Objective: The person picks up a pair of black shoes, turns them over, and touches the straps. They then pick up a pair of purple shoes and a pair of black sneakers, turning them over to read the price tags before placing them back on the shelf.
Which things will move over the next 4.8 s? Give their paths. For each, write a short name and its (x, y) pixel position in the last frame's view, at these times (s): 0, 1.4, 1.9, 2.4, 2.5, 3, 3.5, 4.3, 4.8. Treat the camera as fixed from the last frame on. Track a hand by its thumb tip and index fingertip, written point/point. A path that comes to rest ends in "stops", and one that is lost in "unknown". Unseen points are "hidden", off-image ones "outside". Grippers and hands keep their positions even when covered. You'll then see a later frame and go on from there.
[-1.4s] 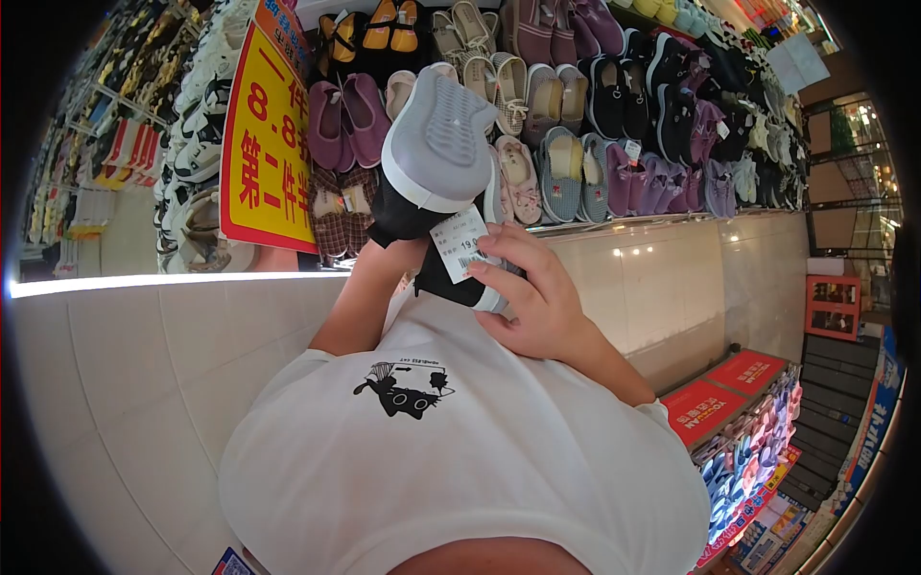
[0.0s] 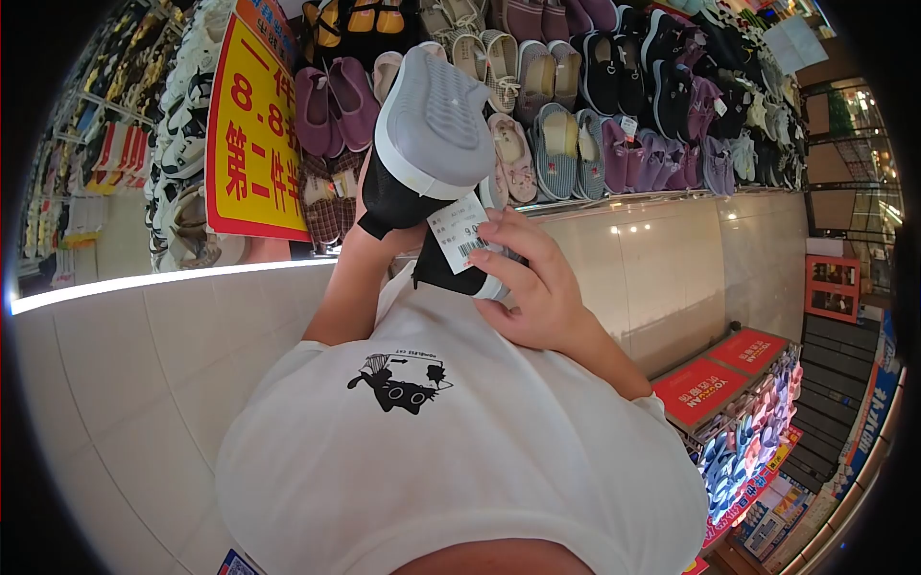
pair of black slip-on shoes with gray soles: (435, 172) (433, 170) (430, 168) (426, 167) (425, 168) (434, 180) (485, 163) (422, 142) (405, 118)
right hand: (486, 290)/(475, 256) (482, 288)/(470, 253) (481, 285)/(469, 250) (477, 283)/(466, 246) (475, 282)/(466, 244) (473, 278)/(470, 230) (511, 245)/(528, 143) (476, 173)/(486, 126) (486, 175)/(504, 126)

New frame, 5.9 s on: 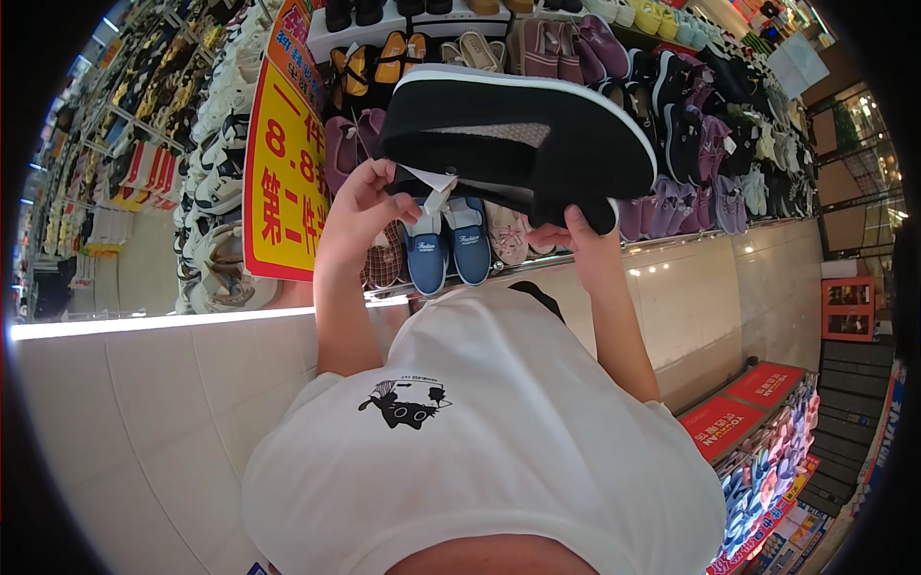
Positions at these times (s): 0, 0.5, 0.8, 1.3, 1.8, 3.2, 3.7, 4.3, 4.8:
pair of black slip-on shoes with gray soles: (515, 151) (502, 153) (447, 214) (439, 182) (447, 203) (527, 212) (539, 215) (545, 191) (552, 190)
left hand: (404, 197)/(401, 177) (392, 180)/(421, 149) (413, 200)/(442, 168) (404, 217)/(431, 182) (409, 211)/(431, 171) (435, 203)/(440, 182) (464, 210)/(458, 198) (474, 219)/(468, 200) (465, 217)/(464, 193)
right hand: (568, 203)/(551, 192) (568, 207)/(543, 200) (541, 228)/(517, 226) (526, 229)/(487, 235) (549, 222)/(520, 243) (566, 223)/(627, 196) (579, 243)/(660, 190) (607, 229)/(649, 174) (608, 230)/(659, 174)

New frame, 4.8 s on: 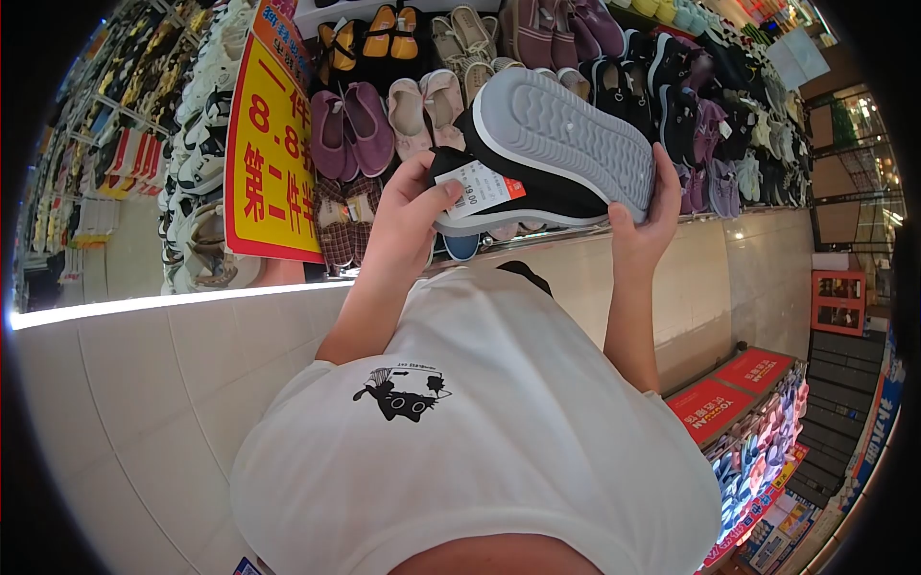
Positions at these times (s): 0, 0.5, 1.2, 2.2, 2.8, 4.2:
pair of black slip-on shoes with gray soles: (547, 158) (543, 156) (541, 151) (536, 142) (540, 149) (541, 156)
left hand: (455, 185)/(453, 161) (417, 159)/(447, 146) (439, 178)/(454, 151) (461, 202)/(448, 152) (463, 212)/(450, 155) (458, 211)/(455, 153)
right hand: (606, 201)/(658, 147) (593, 208)/(663, 148) (586, 201)/(662, 134) (592, 186)/(657, 125) (601, 189)/(651, 124) unknown

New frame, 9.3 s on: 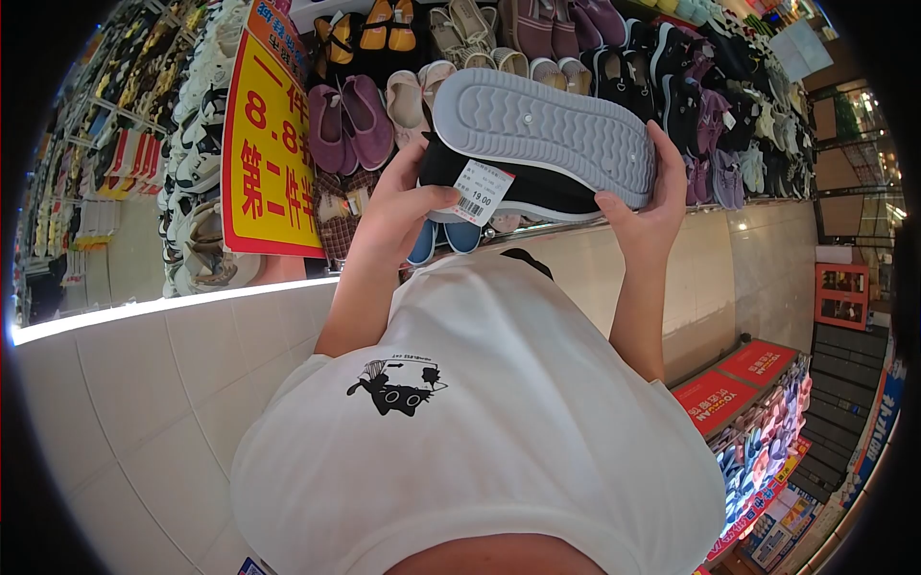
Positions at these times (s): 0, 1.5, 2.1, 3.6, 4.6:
pair of black slip-on shoes with gray soles: (535, 149) (536, 146) (535, 173) (557, 155) (506, 178)
left hand: (453, 192)/(454, 150) (466, 193)/(464, 154) (441, 187)/(440, 148) (368, 201)/(354, 188) (349, 193)/(341, 200)
right hand: (593, 195)/(651, 126) (586, 179)/(630, 112) (607, 176)/(602, 127) (572, 144)/(574, 141) (523, 175)/(531, 171)

